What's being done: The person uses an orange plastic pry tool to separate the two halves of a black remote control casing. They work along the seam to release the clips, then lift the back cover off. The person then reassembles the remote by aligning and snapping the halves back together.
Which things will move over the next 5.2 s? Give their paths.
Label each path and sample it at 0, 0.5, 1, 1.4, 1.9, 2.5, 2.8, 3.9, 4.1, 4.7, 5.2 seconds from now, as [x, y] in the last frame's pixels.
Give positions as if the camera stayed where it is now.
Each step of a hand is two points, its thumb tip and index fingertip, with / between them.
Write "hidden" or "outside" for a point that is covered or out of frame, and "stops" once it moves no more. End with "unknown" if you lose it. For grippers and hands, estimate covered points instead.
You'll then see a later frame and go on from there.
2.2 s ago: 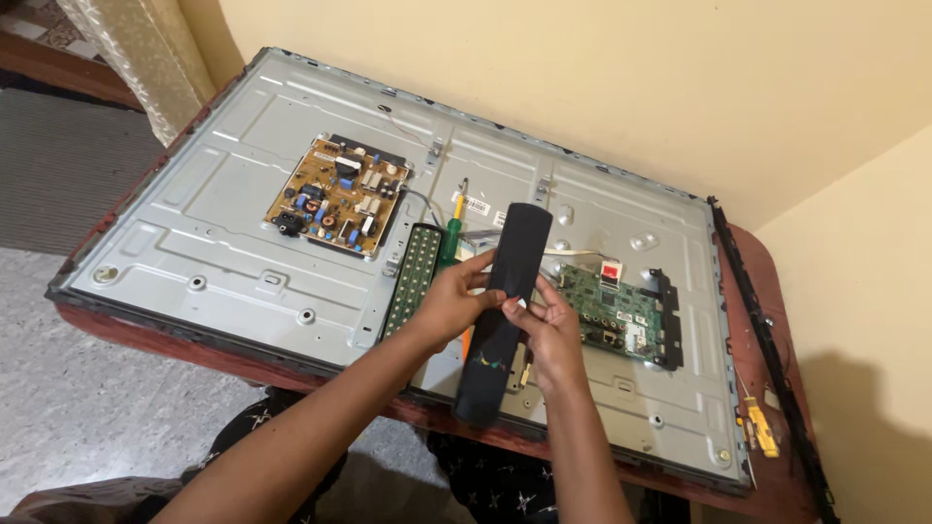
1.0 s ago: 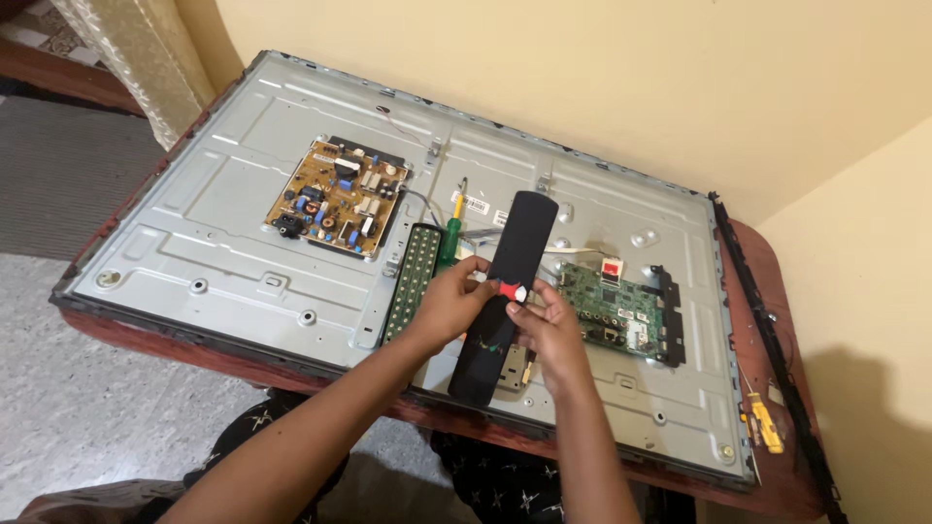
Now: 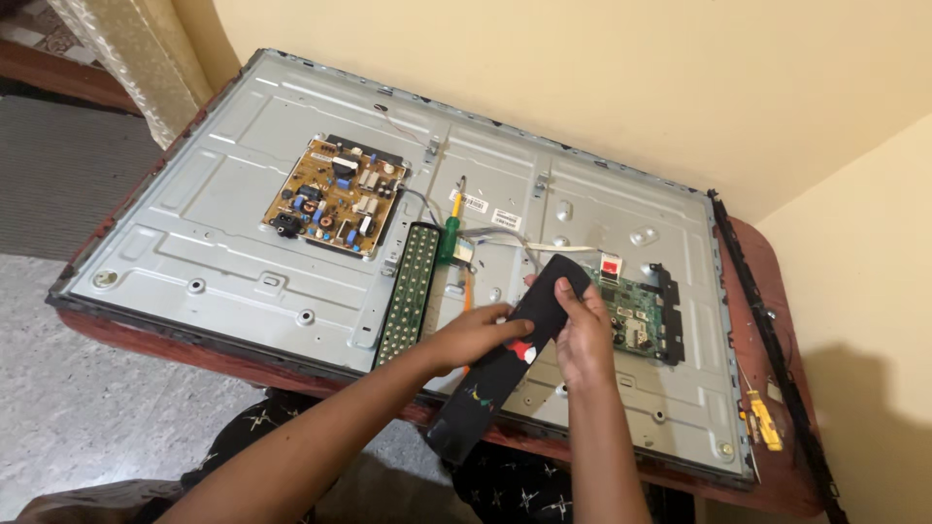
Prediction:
black remote front casing with keypad: [511, 358] [510, 372] [487, 364] [478, 272] [418, 247] [407, 235] [381, 230] [406, 298] [412, 306] [414, 303] [420, 299]
left hand: [529, 330]/[524, 337] [536, 351]/[533, 370] [519, 342]/[523, 350] [469, 234]/[495, 250] [409, 214]/[432, 206] [376, 194]/[415, 186] [334, 185]/[391, 181] [414, 229]/[414, 220] [415, 241]/[419, 223] [422, 251]/[413, 226] [419, 248]/[407, 221]
right hand: [562, 281]/[555, 271] [579, 279]/[562, 271] [567, 282]/[561, 282] [506, 295]/[530, 249] [454, 333]/[429, 278] [456, 328]/[432, 296] [457, 302]/[456, 275] [408, 375]/[404, 344] [415, 377]/[412, 350] [409, 358]/[411, 361] [414, 361]/[429, 348]

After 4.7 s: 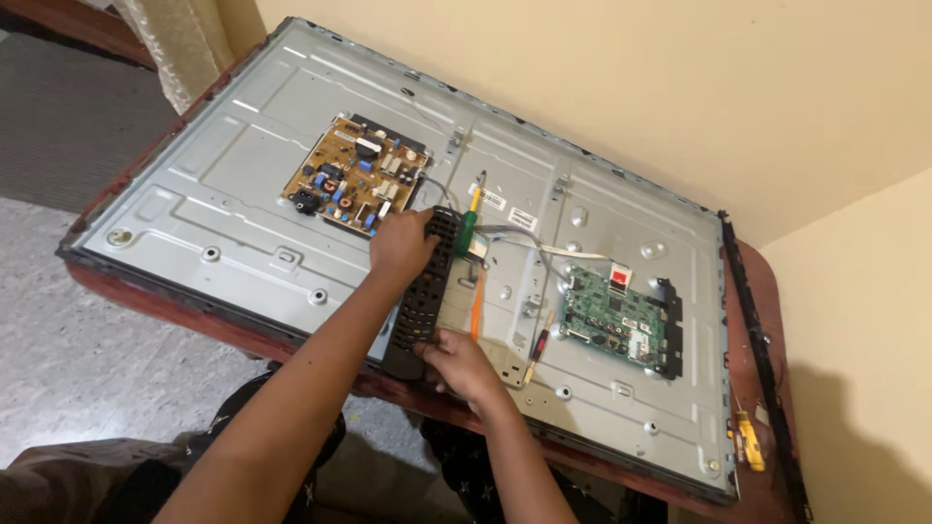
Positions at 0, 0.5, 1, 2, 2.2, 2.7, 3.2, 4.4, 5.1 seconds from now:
black remote front casing with keypad: [424, 293] [430, 289] [436, 289] [433, 281] [444, 280] [489, 356] [504, 370] [452, 267] [437, 256]
left hand: [436, 242]/[430, 215] [433, 239]/[424, 210] [431, 240]/[423, 220] [409, 240]/[442, 257] [421, 243]/[455, 261] [494, 296]/[511, 318] [529, 323]/[536, 326] [479, 239]/[465, 220] [412, 197]/[443, 200]
right hand: [415, 348]/[415, 350] [420, 351]/[436, 339] [440, 352]/[468, 312] [417, 366]/[450, 296] [418, 362]/[453, 300] [576, 291]/[560, 281] [569, 289]/[548, 279] [478, 307]/[450, 316] [449, 328]/[449, 307]

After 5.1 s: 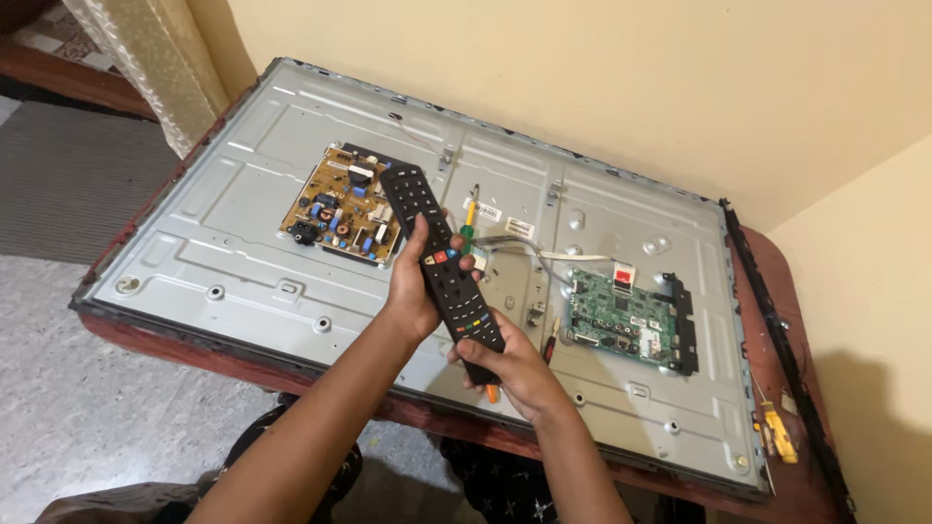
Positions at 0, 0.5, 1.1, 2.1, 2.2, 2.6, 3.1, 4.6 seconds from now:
black remote front casing with keypad: [444, 271] [434, 252] [445, 248] [527, 312] [524, 311] [508, 303] [511, 363] [477, 304]
remote back casing with green circuit board: hidden [429, 257] [453, 251] [530, 322] [526, 320] [511, 309] hidden hidden
left hand: [416, 216]/[446, 216] [401, 211]/[426, 223] [469, 234]/[461, 206] [526, 352]/[533, 311] [523, 347]/[530, 307] [520, 325]/[532, 287] [543, 316]/[531, 286] [511, 275]/[492, 254]
right hand: [461, 341]/[460, 320] [460, 338]/[482, 300] [492, 324]/[487, 285] [580, 314]/[590, 286] [576, 313]/[583, 290] [571, 295]/[590, 262] [566, 298]/[564, 273] [460, 338]/[459, 319]

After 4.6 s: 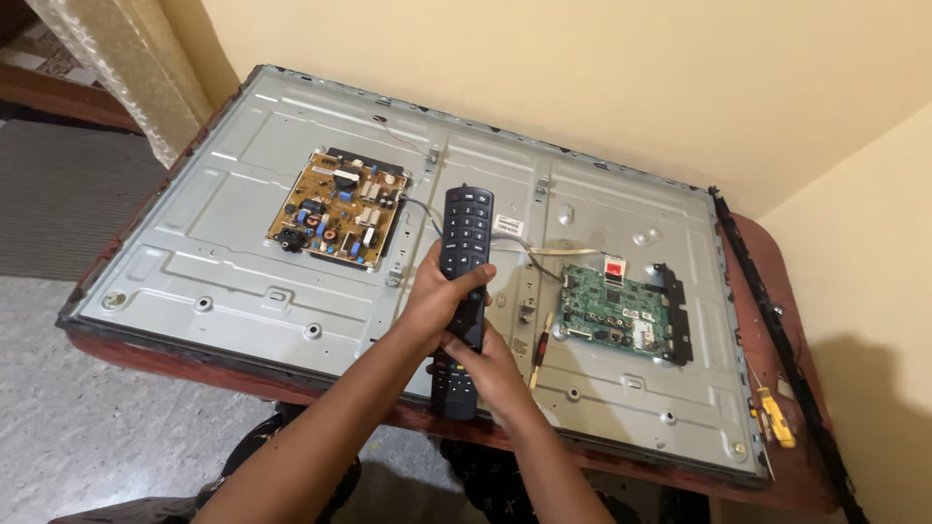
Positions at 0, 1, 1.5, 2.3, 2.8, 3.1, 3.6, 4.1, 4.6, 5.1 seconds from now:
black remote front casing with keypad: [462, 303] [443, 296] [422, 275] [478, 250] [416, 220] [436, 236] [419, 224] [437, 234] stops
orange plastic toothbrush: [478, 373] [478, 373] [478, 373] [478, 373] [478, 373] [477, 342] [499, 283] [481, 311] [475, 303] [465, 315]
left hand: [493, 271]/[474, 251] [407, 215]/[450, 229] [382, 202]/[427, 213] [472, 260]/[473, 249] [382, 211]/[438, 225] [398, 220]/[461, 245] [383, 208]/[439, 221] [407, 215]/[457, 230] [396, 215]/[452, 220] [403, 215]/[451, 232]
right hand: [447, 338]/[446, 319] [430, 358]/[456, 317] [419, 352]/[454, 305] [444, 340]/[479, 304] [479, 357]/[486, 315] [484, 357]/[493, 310] [523, 331]/[520, 280] [522, 331]/[507, 310] [508, 324]/[495, 301] [505, 334]/[485, 310]

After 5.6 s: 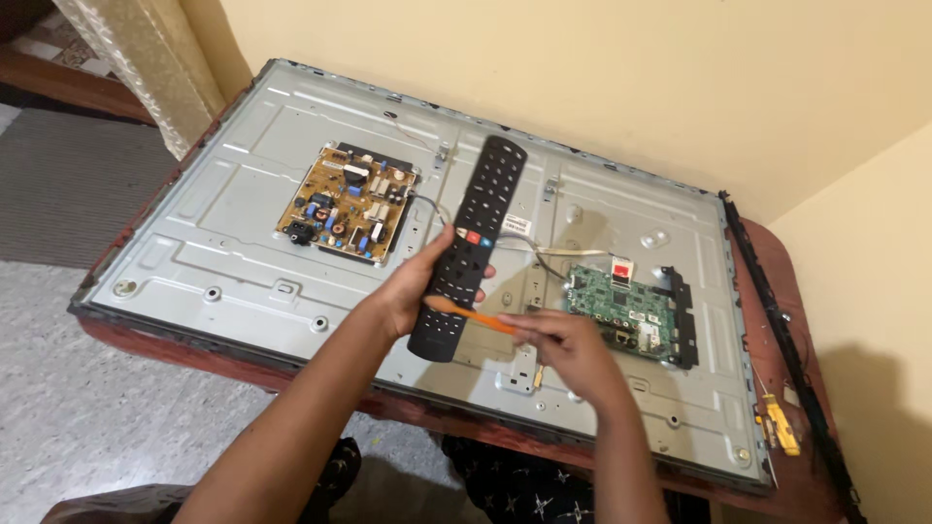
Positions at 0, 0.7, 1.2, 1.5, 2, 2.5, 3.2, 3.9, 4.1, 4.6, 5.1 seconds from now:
black remote front casing with keypad: [469, 249] [478, 253] [481, 248] [482, 252] [499, 283] [508, 295] [493, 286] [481, 280] [505, 310] [490, 284] [483, 275]
orange plastic toothbrush: [481, 319] [487, 312] [508, 301] [533, 286] [551, 261] [559, 249] [556, 249] [503, 260] [538, 255] [518, 254] [517, 258]
left hand: [445, 224]/[482, 246] [453, 226]/[491, 248] [455, 229]/[494, 251] [458, 229]/[497, 254] [483, 252]/[516, 278] [491, 262]/[524, 294] [484, 258]/[504, 284] [465, 262]/[492, 281] [490, 290]/[517, 310] [471, 266]/[499, 287] [463, 259]/[494, 275]
right hand: [527, 337]/[505, 315] [531, 333]/[512, 312] [550, 326]/[530, 300] [562, 317]/[548, 292] [576, 301]/[568, 269] [576, 305]/[567, 256] [567, 305]/[567, 259] [491, 313]/[515, 262] [525, 313]/[546, 263] [505, 307]/[525, 261] [510, 308]/[528, 261]

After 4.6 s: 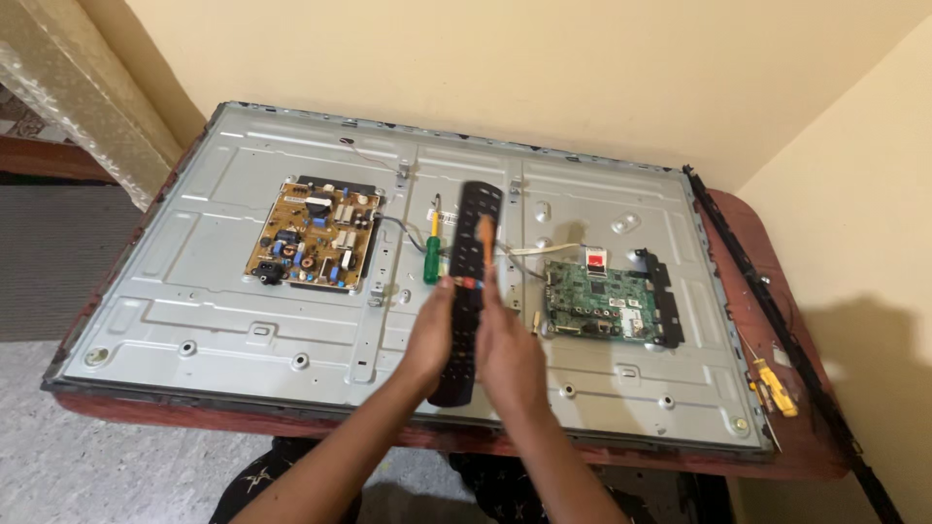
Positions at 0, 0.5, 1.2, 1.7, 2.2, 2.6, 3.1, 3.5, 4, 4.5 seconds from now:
black remote front casing with keypad: [466, 294] [457, 287] [453, 284] [450, 273] [453, 278] [469, 297] [474, 302] [455, 288] [450, 285] [473, 299]
orange plastic toothbrush: [488, 262] [488, 266] [466, 266] [500, 270] [483, 284] [526, 255] [546, 250] [509, 269] [494, 285] [548, 246]
left hand: [444, 280]/[476, 296] [434, 273]/[468, 285] [434, 267]/[465, 284] [450, 267]/[444, 258] [451, 267]/[450, 261] [456, 272]/[478, 294] [457, 271]/[488, 307] [439, 262]/[471, 289] [432, 259]/[466, 286] [461, 271]/[486, 300]
right hand: [483, 315]/[496, 267] [488, 316]/[499, 267] [472, 320]/[476, 273] [537, 312]/[513, 270] [525, 320]/[500, 285] [544, 302]/[530, 263] [563, 297]/[552, 252] [532, 311]/[514, 274] [526, 319]/[508, 284] [560, 297]/[557, 248]

